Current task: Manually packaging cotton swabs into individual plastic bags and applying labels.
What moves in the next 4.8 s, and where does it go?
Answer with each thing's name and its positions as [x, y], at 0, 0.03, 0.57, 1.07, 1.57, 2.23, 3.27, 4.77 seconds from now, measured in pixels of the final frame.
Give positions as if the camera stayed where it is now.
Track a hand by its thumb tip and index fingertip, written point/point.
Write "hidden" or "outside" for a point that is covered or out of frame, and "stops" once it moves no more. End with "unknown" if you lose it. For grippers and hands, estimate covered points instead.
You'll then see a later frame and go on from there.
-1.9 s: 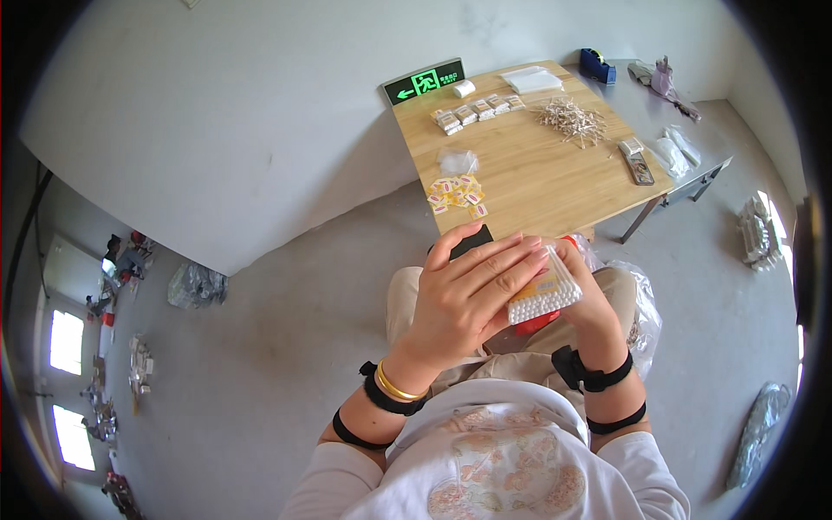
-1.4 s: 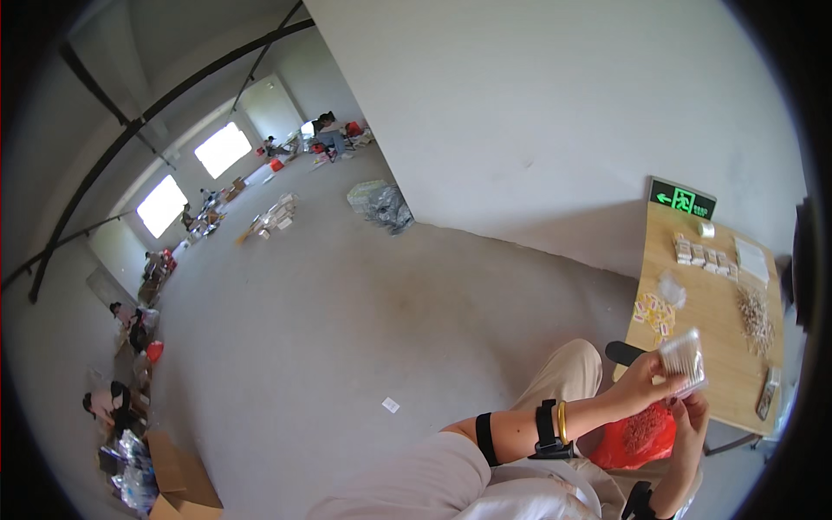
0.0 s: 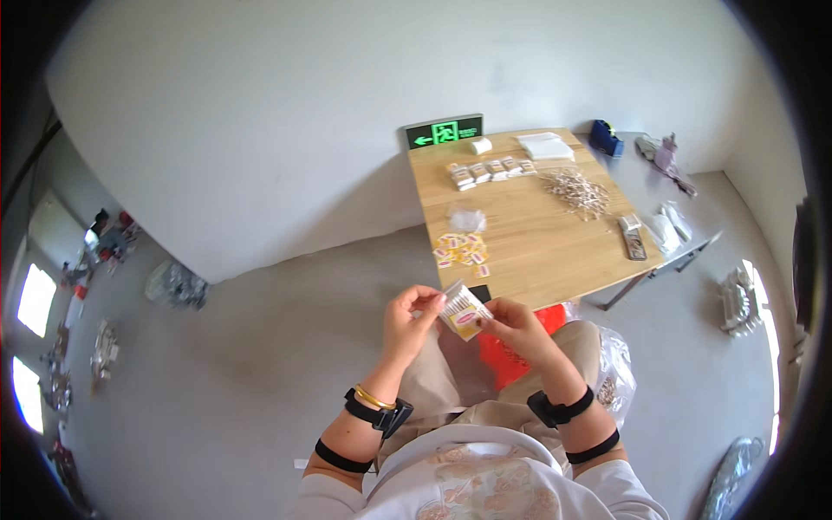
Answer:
labelled packet of cotton swabs: [464, 312] [463, 309] [558, 198] [526, 164] [517, 161] stops
left hand: [441, 297]/[440, 298] [441, 295]/[440, 295] [421, 314]/[420, 311] [414, 325]/[411, 321] [418, 319]/[414, 317] [402, 327]/[398, 328] [402, 314]/[400, 315] [485, 318]/[478, 321]
right hand: [481, 319]/[475, 309] [482, 318]/[476, 310] [569, 214]/[568, 219] [538, 175]/[544, 178] [475, 227]/[482, 223] [525, 240]/[533, 232] unknown

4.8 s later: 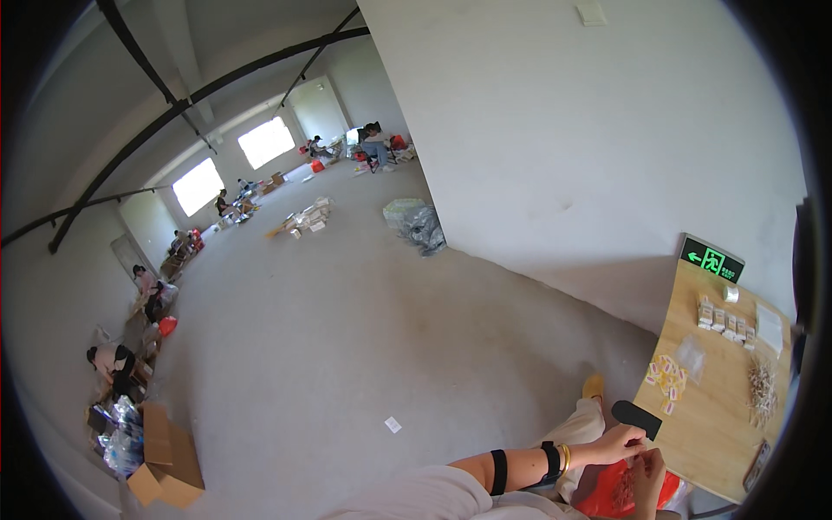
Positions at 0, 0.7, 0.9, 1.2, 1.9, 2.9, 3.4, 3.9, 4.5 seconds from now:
small clear plastic bag: hidden [641, 450] [652, 439] [654, 426] [653, 431] [649, 436] [649, 436] [644, 419] [660, 423]
bunch of cotton swabs: hidden [640, 452] [652, 440] [654, 426] [654, 429] [652, 435] [653, 434] [651, 417] [667, 422]
yellow and pink label: hidden hidden [652, 440] [654, 424] [655, 428] [654, 437] [653, 435] [651, 419] [664, 426]
left hand: [641, 450]/[634, 448] [648, 441]/[639, 438] [651, 424]/[640, 436] [644, 399]/[641, 407] [653, 405]/[643, 407] [648, 414]/[641, 419] [650, 419]/[645, 415] [647, 407]/[643, 411] [654, 408]/[646, 415]
right hand: [639, 461]/[642, 462] [660, 456]/[658, 461] [673, 450]/[671, 452] [672, 439]/[668, 438] [668, 428]/[660, 427] [661, 440]/[653, 439] [662, 439]/[653, 437] [663, 432]/[656, 431] [670, 428]/[655, 433]

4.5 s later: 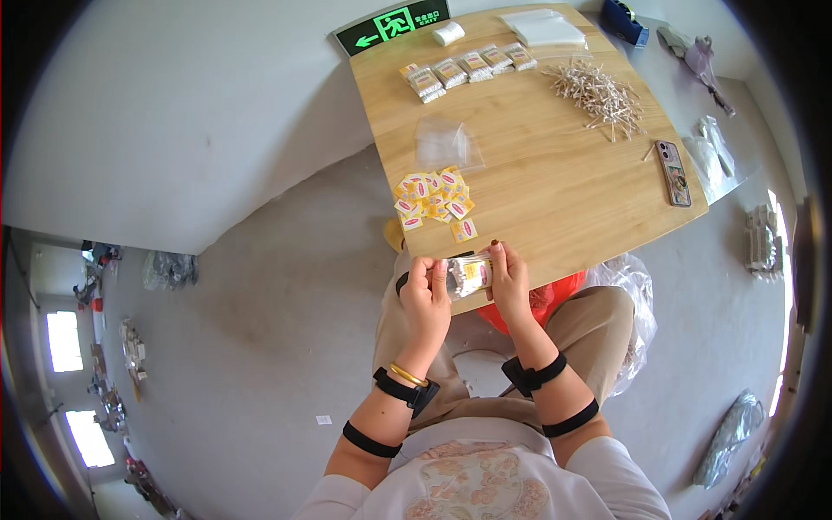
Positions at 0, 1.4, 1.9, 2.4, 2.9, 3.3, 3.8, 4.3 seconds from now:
small clear plastic bag: [465, 276] [449, 247] [431, 256] [433, 277] [439, 313] [427, 319] [393, 307] [403, 287]
bunch of cotton swabs: [473, 273] [513, 225] [518, 197] stops
yellow and pink label: [476, 273] [516, 225] [520, 197] stops
left hand: [443, 261]/[442, 271] [423, 242]/[432, 252] [407, 259]/[416, 263] [407, 285]/[416, 286] [441, 331]/[409, 298] [435, 333]/[417, 307] [408, 316]/[388, 293] [412, 301]/[405, 270]
right hand: [496, 243]/[482, 259] [529, 201]/[525, 217] [532, 178]/[545, 169] [462, 277]/[462, 274] [457, 304]/[459, 308] [447, 309]/[450, 314] [455, 297]/[453, 297] [488, 304]/[483, 305]

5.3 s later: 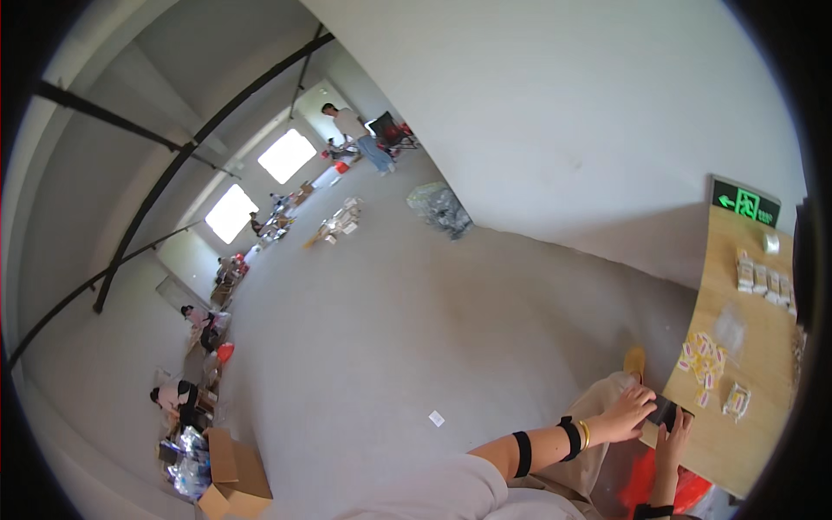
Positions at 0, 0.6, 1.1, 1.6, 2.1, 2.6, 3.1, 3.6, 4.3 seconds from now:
yellow and pink label: [737, 400] [737, 400] [737, 400] [733, 400] [750, 429] stops
left hand: [638, 433]/[653, 406] [622, 440]/[634, 418] [661, 446]/[676, 426] [681, 462]/[699, 442] [708, 435]/[723, 412] [713, 428]/[725, 407] [711, 428]/[719, 414] [705, 432]/[718, 415] [703, 435]/[716, 420]
right hand: [664, 429]/[678, 411] [663, 429]/[671, 414] [704, 446]/[699, 454] [729, 406]/[735, 395] [752, 426]/[756, 420] [742, 438]/[745, 435] stops

